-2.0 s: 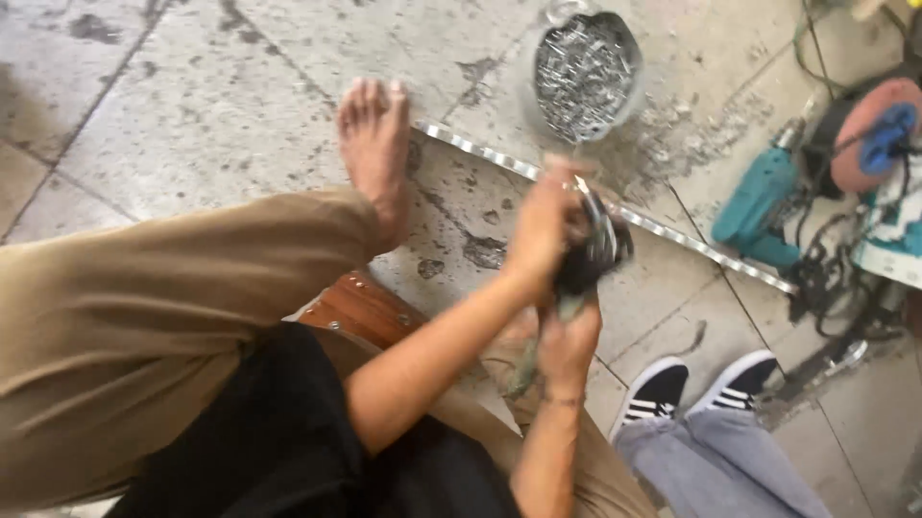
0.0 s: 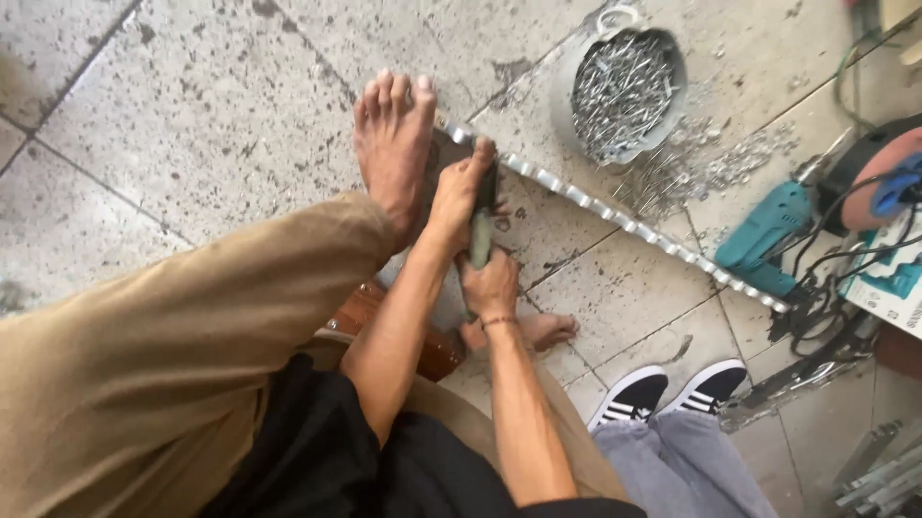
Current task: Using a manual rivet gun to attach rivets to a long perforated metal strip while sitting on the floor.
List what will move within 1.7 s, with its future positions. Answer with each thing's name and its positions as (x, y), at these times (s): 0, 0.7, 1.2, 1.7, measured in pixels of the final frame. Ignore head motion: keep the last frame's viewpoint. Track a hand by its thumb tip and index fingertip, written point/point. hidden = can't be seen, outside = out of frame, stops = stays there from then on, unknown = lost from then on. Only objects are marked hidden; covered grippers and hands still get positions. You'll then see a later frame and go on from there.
black manual rivet gun with pale green handles: (483, 219) (467, 218) (478, 232) (502, 223)
left hand: (432, 134)/(449, 112) (455, 122)/(464, 126) (499, 144)/(499, 170) (435, 135)/(462, 119)
right hand: (460, 248)/(466, 262) (439, 287)/(460, 277) (460, 293)/(481, 286) (460, 258)/(469, 273)

